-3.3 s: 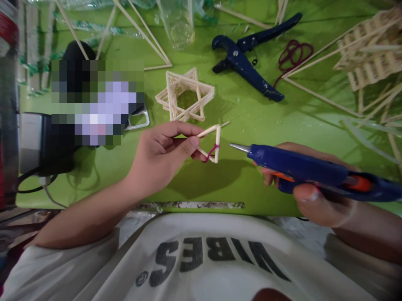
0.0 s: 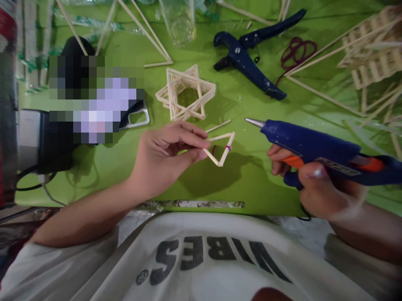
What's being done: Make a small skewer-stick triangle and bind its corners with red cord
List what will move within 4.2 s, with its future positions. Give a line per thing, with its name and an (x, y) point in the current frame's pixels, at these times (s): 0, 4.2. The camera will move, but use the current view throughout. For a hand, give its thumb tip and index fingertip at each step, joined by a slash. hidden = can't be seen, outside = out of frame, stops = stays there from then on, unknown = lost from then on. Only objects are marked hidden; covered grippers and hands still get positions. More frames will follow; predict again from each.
small skewer triangle with red cord: (220, 146) (223, 155)
left hand: (214, 153)/(212, 150) (214, 165)/(226, 130)
right hand: (292, 167)/(275, 159) (300, 165)/(268, 159)

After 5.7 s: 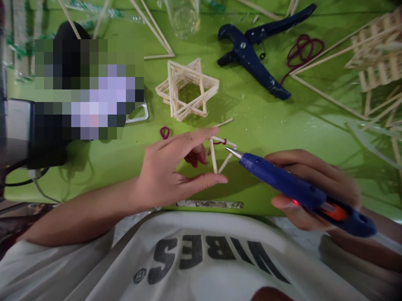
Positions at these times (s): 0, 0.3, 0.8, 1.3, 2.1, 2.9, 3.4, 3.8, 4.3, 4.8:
small skewer triangle with red cord: (221, 153) (221, 154) (222, 154) (222, 155) (222, 155) (220, 146) (236, 165) (239, 163) (238, 163) (220, 130)
blue hot glue gun: (295, 188) (295, 188) (295, 189) (295, 188) (300, 187) (319, 169) (334, 156) (332, 154) (330, 153) (341, 192)
left hand: (228, 186)/(227, 139) (226, 189)/(237, 133) (230, 190)/(235, 135) (229, 189)/(231, 137) (227, 192)/(235, 132) (221, 179)/(226, 130) (239, 178)/(237, 161) (238, 179)/(232, 163) (223, 166)/(224, 168) (212, 147)/(205, 154)
right hand: (260, 198)/(271, 186) (261, 192)/(274, 188) (260, 192)/(275, 189) (262, 187)/(281, 186) (267, 186)/(280, 187) unknown

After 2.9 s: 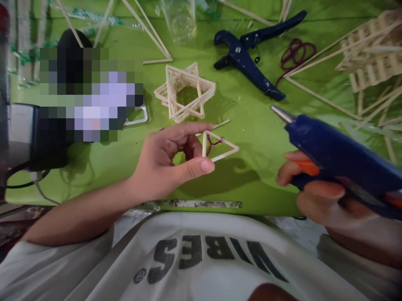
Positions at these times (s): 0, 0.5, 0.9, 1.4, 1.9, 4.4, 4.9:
small skewer triangle with red cord: (216, 146) (232, 165) (235, 162) (235, 163) (216, 131) (224, 143) (221, 139)
blue hot glue gun: (312, 167) (325, 154) (323, 152) (321, 151) (332, 188) hidden hidden
left hand: (218, 178)/(222, 130) (235, 177)/(234, 160) (234, 178)/(229, 163) (221, 166)/(222, 168) (209, 147)/(202, 154) (211, 153)/(209, 162) (211, 152)/(206, 160)

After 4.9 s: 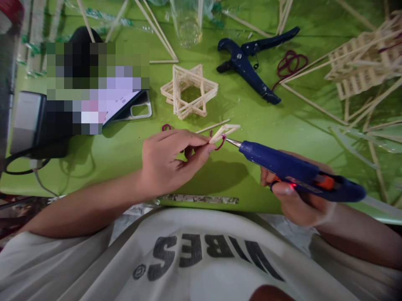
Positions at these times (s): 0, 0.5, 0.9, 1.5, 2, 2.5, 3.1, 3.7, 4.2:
small skewer triangle with red cord: (223, 132) (221, 127) (223, 130) (226, 138) (227, 139) (227, 139) (225, 135) (218, 116) (220, 121)
blue hot glue gun: hidden (297, 176) (289, 174) (290, 183) (289, 183) (288, 183) (292, 183) (295, 179) (293, 183)
left hand: (212, 145)/(208, 151) (215, 143)/(206, 150) (211, 143)/(207, 150) (213, 148)/(210, 155) (213, 149)/(211, 158) (215, 151)/(212, 158) (213, 149)/(213, 158) (210, 132)/(201, 143) (217, 137)/(204, 145)

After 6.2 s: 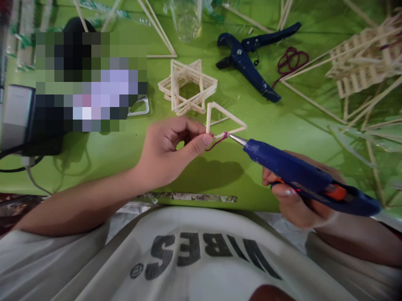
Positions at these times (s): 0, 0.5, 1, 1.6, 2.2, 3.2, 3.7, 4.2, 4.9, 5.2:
small skewer triangle with red cord: (221, 122) (222, 124) (223, 127) (242, 183) (238, 172) (211, 129) (191, 100) (214, 140) (225, 163) (223, 159)
blue hot glue gun: hidden hidden hidden (291, 149) (311, 153) outside (361, 97) (292, 106) (287, 125) (290, 125)
left hand: (221, 143)/(208, 143) (221, 152)/(208, 145) (219, 145)/(212, 146) (229, 175)/(216, 188) (231, 177)/(228, 171) (200, 128)/(190, 136) (171, 97)/(165, 114) (208, 142)/(189, 147) (216, 169)/(199, 169) (210, 162)/(197, 161)

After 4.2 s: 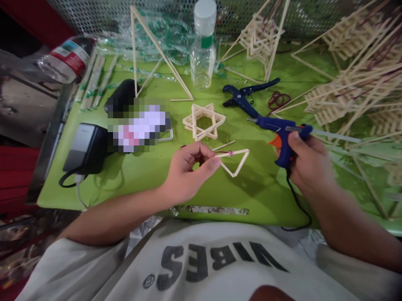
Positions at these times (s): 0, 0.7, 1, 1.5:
small skewer triangle with red cord: (232, 161) (241, 177) (239, 173) (238, 176)
blue hot glue gun: (284, 134) (283, 146) (285, 147) (291, 149)
left hand: (230, 162)/(212, 166) (236, 181)/(221, 182) (230, 176)/(219, 176) (231, 174)/(221, 176)
right hand: (283, 134)/(285, 137) (290, 146)/(300, 155) (259, 165)/(257, 160) (244, 178)/(247, 177)

